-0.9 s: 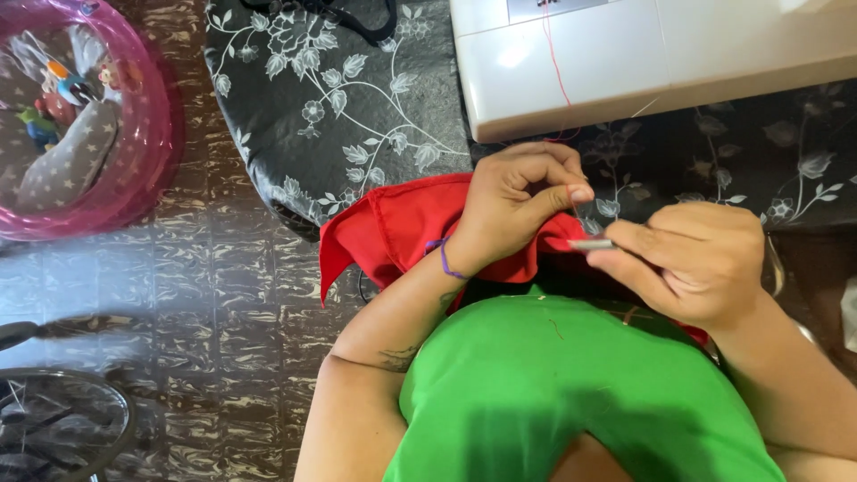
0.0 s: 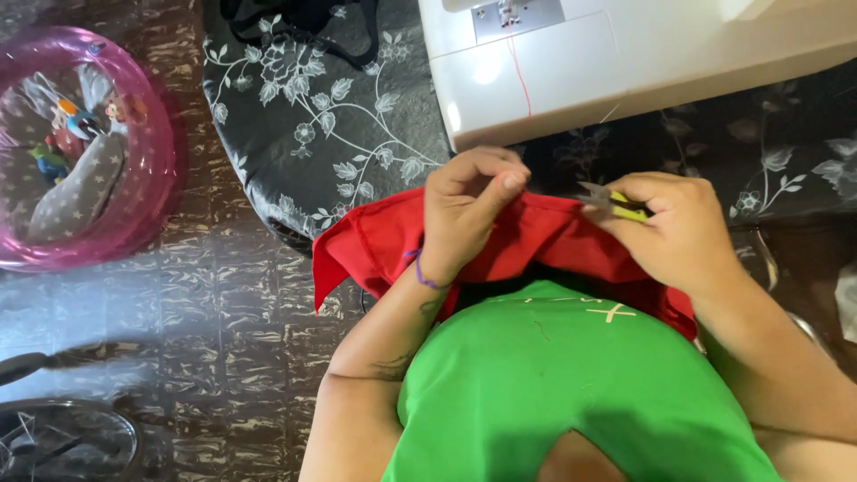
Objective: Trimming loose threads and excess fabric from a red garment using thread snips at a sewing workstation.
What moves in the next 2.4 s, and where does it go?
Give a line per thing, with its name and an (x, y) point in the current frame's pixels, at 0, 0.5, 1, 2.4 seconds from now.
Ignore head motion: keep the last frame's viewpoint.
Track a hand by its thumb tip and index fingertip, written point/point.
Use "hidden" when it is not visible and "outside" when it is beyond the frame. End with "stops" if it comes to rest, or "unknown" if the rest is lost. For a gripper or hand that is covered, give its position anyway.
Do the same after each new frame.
red garment: (516, 238) (512, 246) (527, 255) (469, 230)
yellow thread snips: (616, 204) (644, 222) (680, 234) (640, 192)
left hand: (518, 173)/(518, 181) (456, 210)/(482, 182) (528, 231)/(513, 226) (594, 188)/(587, 187)
right hand: (585, 213)/(593, 202) (612, 246)/(625, 198) (646, 232)/(663, 231) (619, 180)/(622, 178)

